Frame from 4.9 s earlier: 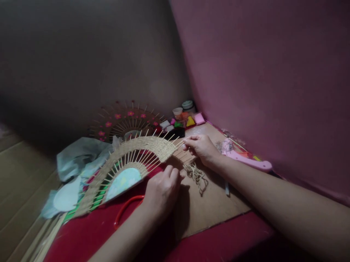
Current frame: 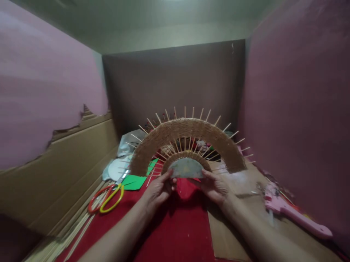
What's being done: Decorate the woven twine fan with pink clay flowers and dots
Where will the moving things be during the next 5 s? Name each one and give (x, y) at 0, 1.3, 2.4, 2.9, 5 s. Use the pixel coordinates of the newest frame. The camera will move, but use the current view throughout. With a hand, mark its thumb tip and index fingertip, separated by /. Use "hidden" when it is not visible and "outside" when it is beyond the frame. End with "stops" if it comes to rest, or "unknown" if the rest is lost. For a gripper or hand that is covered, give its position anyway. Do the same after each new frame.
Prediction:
woven twine fan with blue center: (187, 147) (182, 151) (176, 149) (165, 144) (166, 145)
left hand: (174, 170)/(172, 171) (163, 168)/(170, 169) (166, 174)/(167, 173) (156, 169)/(157, 168) (161, 168)/(161, 168)
right hand: (202, 170)/(199, 164) (207, 163)/(200, 158) (202, 170)/(197, 162) (234, 152)/(229, 150) unknown

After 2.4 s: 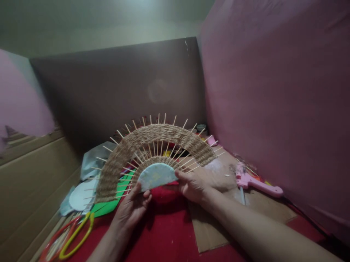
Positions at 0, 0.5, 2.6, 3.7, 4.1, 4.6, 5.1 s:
woven twine fan with blue center: (155, 154) (141, 151) (143, 152) (135, 150) (140, 150) (140, 151) (141, 153)
left hand: (142, 185)/(142, 184) (129, 183)/(128, 182) (135, 181)/(133, 181) (124, 182)/(122, 182) (127, 182)/(125, 181) stops
right hand: (175, 170)/(171, 164) (205, 144)/(201, 144) unknown

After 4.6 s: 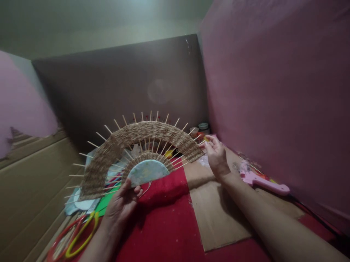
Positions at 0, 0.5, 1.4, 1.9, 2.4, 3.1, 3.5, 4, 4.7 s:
woven twine fan with blue center: (142, 151) (144, 152) (173, 141) (168, 142) (165, 159) (166, 194) (164, 197) stops
short twine scrap: (148, 188) (148, 188) (148, 188) (148, 185) (123, 187) (76, 192) (102, 184) (148, 195) (156, 201)
left hand: (132, 181)/(131, 181) (132, 181)/(131, 180) (147, 191)/(149, 187) (140, 186)/(138, 183) unknown

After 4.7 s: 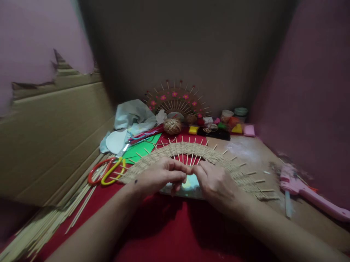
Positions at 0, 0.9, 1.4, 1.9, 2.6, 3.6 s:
left hand: (190, 179)/(193, 181) (178, 161)/(176, 161) (163, 143)/(163, 143) (164, 144)/(162, 144) (154, 141)/(152, 142) (150, 141)/(148, 144)
right hand: (197, 173)/(195, 178) outside outside unknown

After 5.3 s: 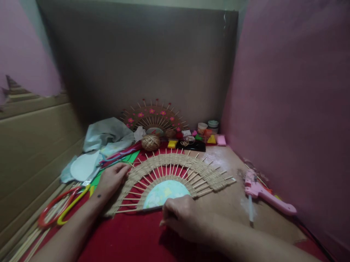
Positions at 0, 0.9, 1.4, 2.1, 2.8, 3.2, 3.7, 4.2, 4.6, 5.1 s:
pink clay packet: (221, 140) (221, 140) (221, 140) (221, 140) (197, 133) (173, 171) (179, 183) (178, 189) stops
right hand: (162, 223)/(166, 219) (187, 158)/(184, 165) (206, 116)/(210, 115) (214, 127)/(217, 125) (195, 134)/(197, 133) (177, 180)/(173, 171) (183, 191)/(176, 182) (171, 200)/(174, 183) stops

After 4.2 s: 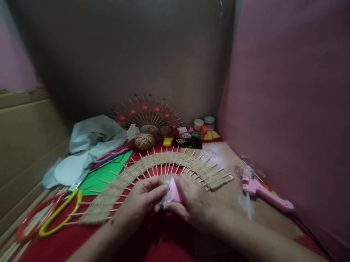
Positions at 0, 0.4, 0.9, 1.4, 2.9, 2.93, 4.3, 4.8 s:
pink clay packet: (173, 192) (173, 193) (172, 194) (171, 197) (174, 215) (174, 215) (170, 208) (173, 202)
left hand: (170, 186)/(167, 197) (167, 185)/(165, 198) (168, 188)/(167, 196) (168, 194)/(166, 204) (175, 218)/(170, 230) (174, 217)/(169, 231) (161, 202)/(162, 211) (162, 199)/(162, 200)
right hand: (166, 204)/(169, 186) (165, 207)/(167, 188) (166, 206)/(166, 187) (165, 209)/(165, 184) (177, 217)/(180, 230) (177, 218)/(179, 231) (168, 222)/(162, 191) (176, 211)/(168, 205)

